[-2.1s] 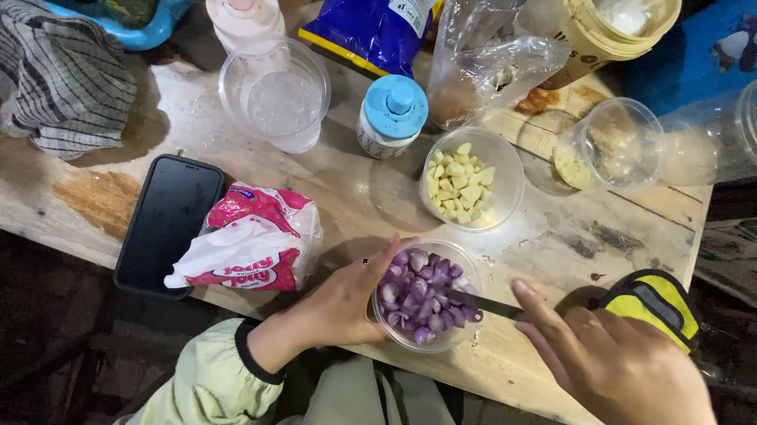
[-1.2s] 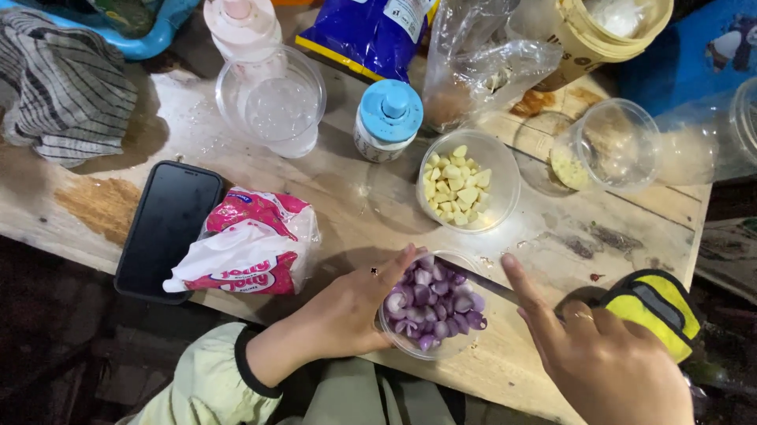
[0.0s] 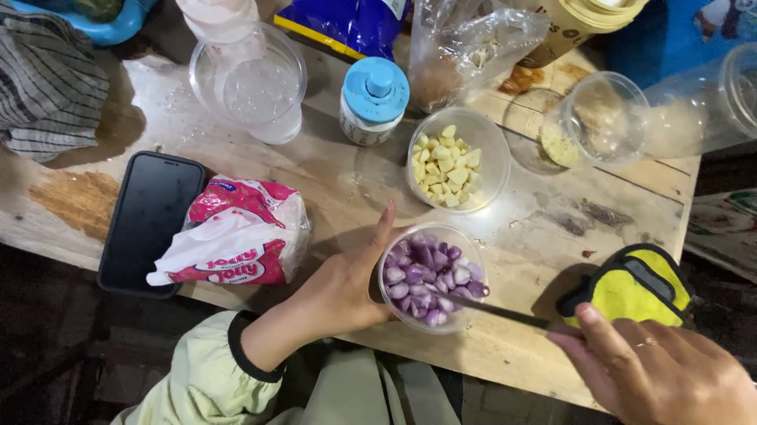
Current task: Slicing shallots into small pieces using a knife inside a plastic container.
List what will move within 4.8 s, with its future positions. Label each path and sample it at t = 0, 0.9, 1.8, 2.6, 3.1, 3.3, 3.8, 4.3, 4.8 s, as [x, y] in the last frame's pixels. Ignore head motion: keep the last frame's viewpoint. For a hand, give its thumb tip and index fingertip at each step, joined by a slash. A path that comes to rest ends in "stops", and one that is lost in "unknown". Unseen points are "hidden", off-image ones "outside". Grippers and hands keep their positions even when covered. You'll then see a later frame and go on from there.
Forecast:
kitchen knife: [520, 318] [515, 296] [483, 308] [403, 327] [405, 309] [401, 305] [408, 304] [416, 303] [400, 317]
peeled purple shallot: hidden hidden [428, 285] [403, 326] [408, 315] [404, 306] [409, 306] [416, 315] [402, 322]
left hand: [407, 314]/[387, 203] [394, 352]/[394, 226] [422, 292]/[420, 261] [396, 328]/[393, 322] [395, 317]/[391, 318] [391, 312]/[388, 312] [394, 309]/[392, 304] [405, 317]/[403, 304] [386, 329]/[391, 319]
right hand: [554, 346]/[576, 301] [536, 320]/[554, 268] [485, 355]/[519, 288] [421, 380]/[407, 314] [421, 359]/[404, 310] [419, 355]/[409, 307] [429, 360]/[416, 297] [430, 360]/[416, 295] [416, 376]/[409, 317]

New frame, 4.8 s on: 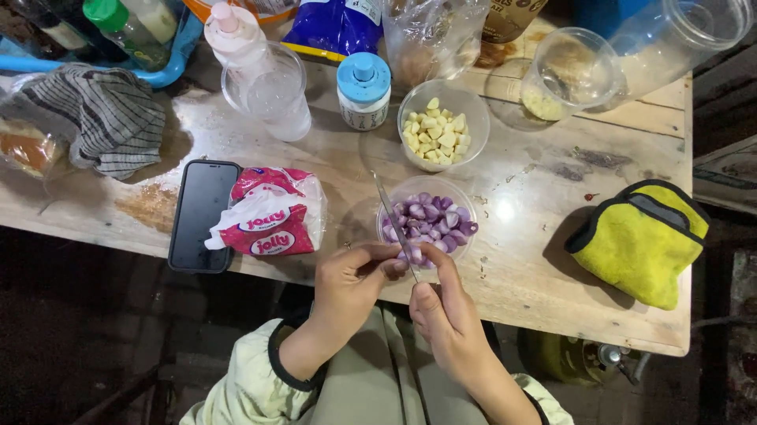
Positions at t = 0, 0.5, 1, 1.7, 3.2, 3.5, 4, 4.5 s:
kitchen knife: [405, 246] [403, 232] [418, 231] [415, 245] [411, 220] [433, 195] [441, 214] [498, 234]
peeled purple shallot: [409, 254] [407, 250] [404, 243] [401, 234] [411, 244] hidden hidden hidden
left hand: [397, 262]/[399, 253] [402, 256]/[400, 249] [394, 241]/[400, 243] [395, 239]/[396, 229] [405, 255]/[403, 245] [407, 216]/[410, 210] [373, 229]/[361, 196] [429, 282]/[368, 192]
right hand: [422, 286]/[416, 250] [417, 265]/[412, 243] [434, 251]/[411, 249] [423, 275]/[420, 229] [422, 247]/[419, 242] [449, 235]/[451, 201] [474, 220]/[471, 180] [523, 272]/[528, 196]

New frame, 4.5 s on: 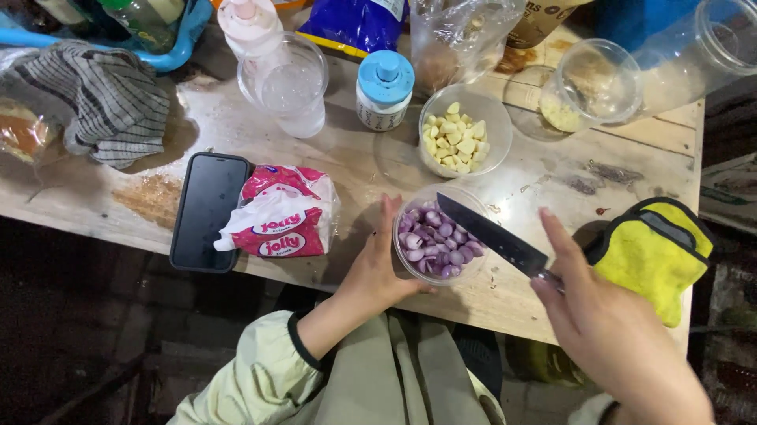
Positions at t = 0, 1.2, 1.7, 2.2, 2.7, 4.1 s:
kitchen knife: [515, 249] [492, 262] [539, 301] [487, 294] [485, 290] [466, 269]
left hand: [438, 291]/[382, 197] [437, 284]/[380, 211] [430, 279]/[379, 211] [425, 281]/[375, 209] [422, 276]/[364, 208] [421, 278]/[371, 213]
right hand: [539, 289]/[547, 212] [527, 303]/[510, 234] [576, 343]/[544, 246] [570, 319]/[472, 252] [560, 312]/[470, 258] [535, 316]/[463, 241]

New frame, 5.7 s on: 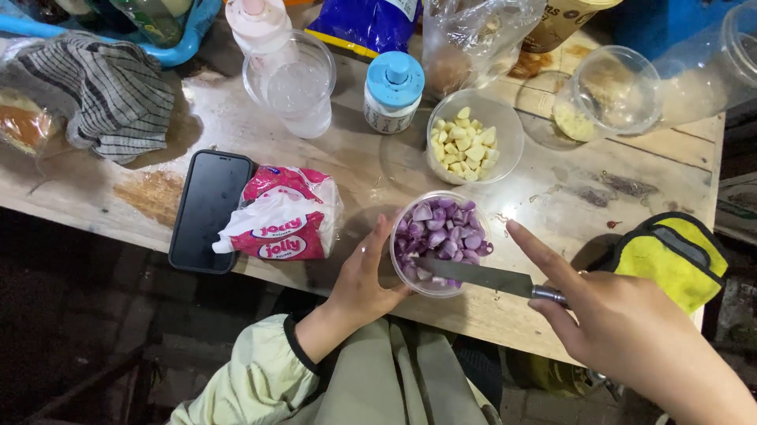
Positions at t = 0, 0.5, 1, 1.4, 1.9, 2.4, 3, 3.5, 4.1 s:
kitchen knife: [503, 280] [483, 271] [482, 278] [487, 271] [503, 279] [494, 277] [503, 283] [428, 262] [411, 242]
left hand: [420, 285]/[380, 222] [421, 287]/[382, 225] [418, 287]/[386, 232] [423, 286]/[391, 234] [419, 283]/[383, 223] [412, 264]/[413, 238] [412, 259]/[408, 233] [414, 258]/[406, 232] [413, 247]/[411, 229]
right hand: [541, 310]/[517, 226] [523, 294]/[477, 230] [570, 316]/[488, 243] [515, 299]/[482, 223] [535, 308]/[511, 224] [520, 306]/[520, 220] [532, 325]/[554, 253] [442, 293]/[438, 236] [424, 278]/[424, 235]

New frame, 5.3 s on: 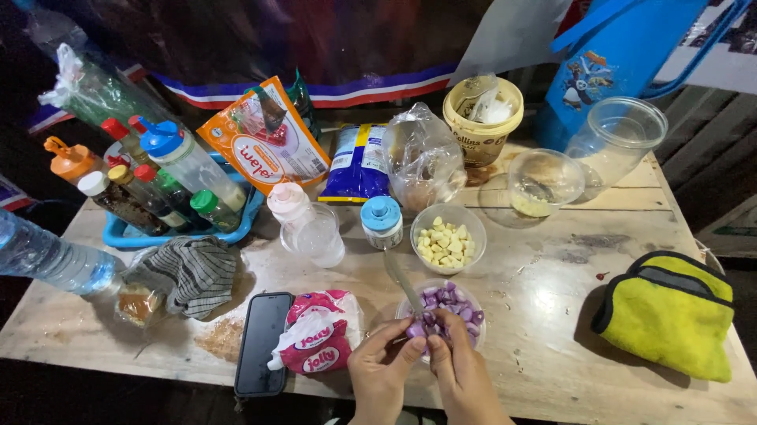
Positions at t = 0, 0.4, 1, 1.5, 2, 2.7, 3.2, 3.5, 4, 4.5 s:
kitchen knife: [421, 316] [437, 326] [419, 346] [420, 350] [418, 345] [432, 323] [438, 328] [425, 347] [418, 341] [421, 333]
left hand: [421, 340]/[413, 322] [405, 323]/[404, 303] [424, 348]/[418, 320] [422, 349]/[418, 342] [419, 356]/[416, 342] [405, 336]/[405, 321] [412, 338]/[406, 317] [420, 343]/[414, 331] [426, 351]/[420, 335] [423, 352]/[417, 341]
right hand: [435, 338]/[432, 315] [453, 345]/[452, 300] [437, 368]/[424, 326] [439, 374]/[428, 332] [436, 367]/[432, 334] [447, 345]/[444, 318] [446, 351]/[447, 320] [441, 366]/[434, 320] [435, 363]/[432, 332] [436, 352]/[434, 334]

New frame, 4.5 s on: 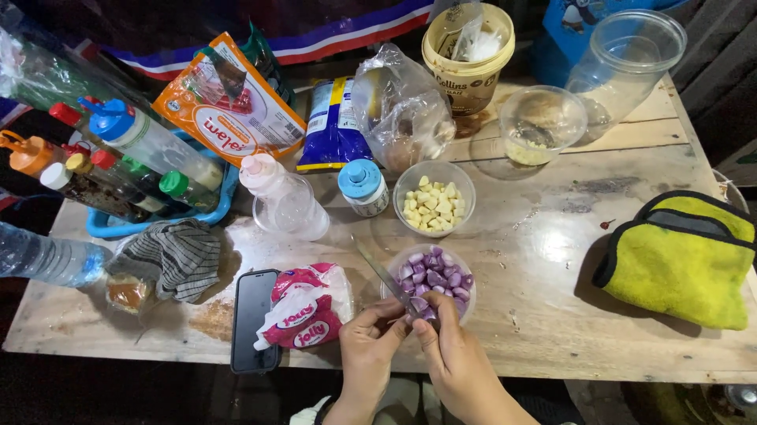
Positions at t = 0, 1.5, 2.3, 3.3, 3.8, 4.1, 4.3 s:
kitchen knife: [406, 302] [398, 308] [439, 293] [459, 292] [464, 293] [472, 297] [475, 298]
left hand: [411, 320]/[405, 308] [407, 325]/[397, 322] [402, 302]/[398, 286] [380, 337]/[352, 287] unknown
right hand: [420, 322]/[421, 301] [415, 333]/[416, 304] [458, 298]/[456, 251] [480, 314]/[471, 254] [486, 320]/[478, 254] [503, 330]/[493, 263] [506, 330]/[499, 259]

